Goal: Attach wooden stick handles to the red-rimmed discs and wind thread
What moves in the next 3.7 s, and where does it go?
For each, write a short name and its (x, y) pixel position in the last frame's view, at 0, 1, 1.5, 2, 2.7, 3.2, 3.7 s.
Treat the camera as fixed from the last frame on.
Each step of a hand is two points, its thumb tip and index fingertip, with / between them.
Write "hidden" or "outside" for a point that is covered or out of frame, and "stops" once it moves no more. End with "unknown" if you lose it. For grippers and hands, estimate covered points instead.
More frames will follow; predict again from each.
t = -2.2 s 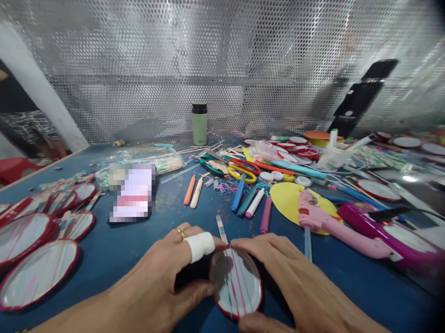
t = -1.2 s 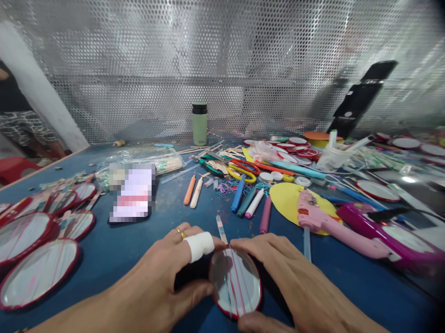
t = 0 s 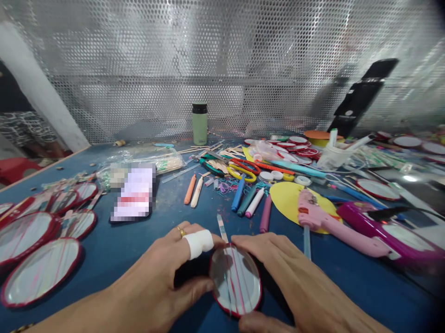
red-rimmed disc with wooden handle: (236, 280) (235, 280) (282, 290) outside hidden (220, 308) (233, 279)
left hand: (208, 275)/(229, 251) (201, 244)/(205, 220) (192, 226)/(194, 209) (214, 319)/(213, 239) unknown
right hand: (244, 306)/(228, 250) (239, 300)/(236, 248) outside/(273, 235) unknown

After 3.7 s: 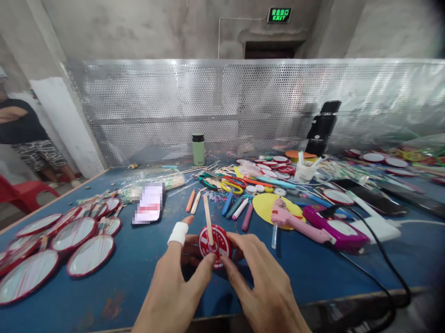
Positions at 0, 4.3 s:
red-rimmed disc with wooden handle: (215, 246) (220, 256)
left hand: (210, 248)/(192, 217) (174, 242)/(174, 209)
right hand: (228, 256)/(225, 238) (207, 204)/(206, 209)

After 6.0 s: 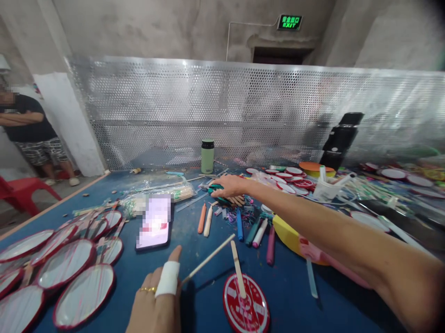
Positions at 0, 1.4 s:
long thin wooden stick: (207, 260) (180, 247)
left hand: (169, 274)/(177, 243) (168, 269)/(171, 226)

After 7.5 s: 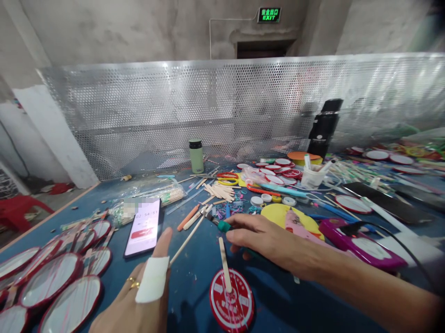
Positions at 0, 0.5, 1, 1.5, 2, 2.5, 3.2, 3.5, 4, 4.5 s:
long thin wooden stick: hidden hidden (194, 248) (192, 234) (198, 235) (201, 240) (193, 231) (203, 245) (202, 248) (194, 244)
green-handled cutting pliers: (226, 227) (231, 236) (248, 237) (235, 221) (241, 225) (242, 225) (241, 219) (249, 232) (247, 230) (261, 230)
right hand: (224, 234)/(227, 240) (219, 247)/(224, 249) (231, 247)/(234, 255) (220, 231)/(224, 239) (226, 238)/(231, 245) (224, 243)/(236, 249) (217, 237)/(227, 242) (226, 251)/(234, 255) (221, 248)/(233, 254) (237, 252)/(251, 259)

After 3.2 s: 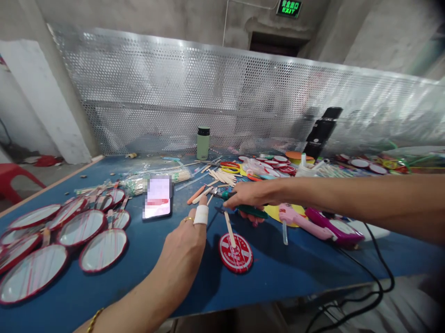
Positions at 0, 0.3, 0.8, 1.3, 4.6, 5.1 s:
long thin wooden stick: (209, 202) (215, 215) (215, 216) (208, 212) hidden hidden
green-handled cutting pliers: (240, 203) (245, 215) (242, 213) (262, 211) (210, 176) (210, 176)
left hand: (192, 231)/(205, 198) (195, 241)/(210, 210) (196, 239)/(209, 207) (194, 226)/(199, 197) unknown
right hand: (227, 209)/(235, 213) (234, 220)/(241, 224) (229, 218)/(239, 223) (249, 216)/(258, 223) (253, 159)/(255, 156) unknown

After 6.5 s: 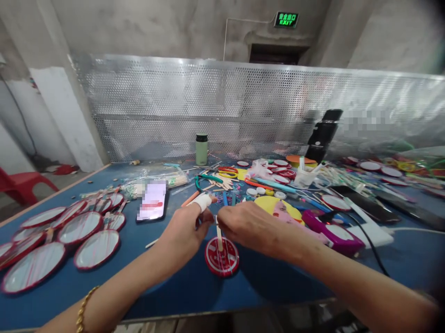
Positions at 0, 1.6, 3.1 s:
left hand: (207, 220)/(217, 208) (206, 221)/(207, 226) (215, 227)/(206, 230)
right hand: (223, 221)/(226, 225) (328, 273)/(319, 261) outside/(437, 273)

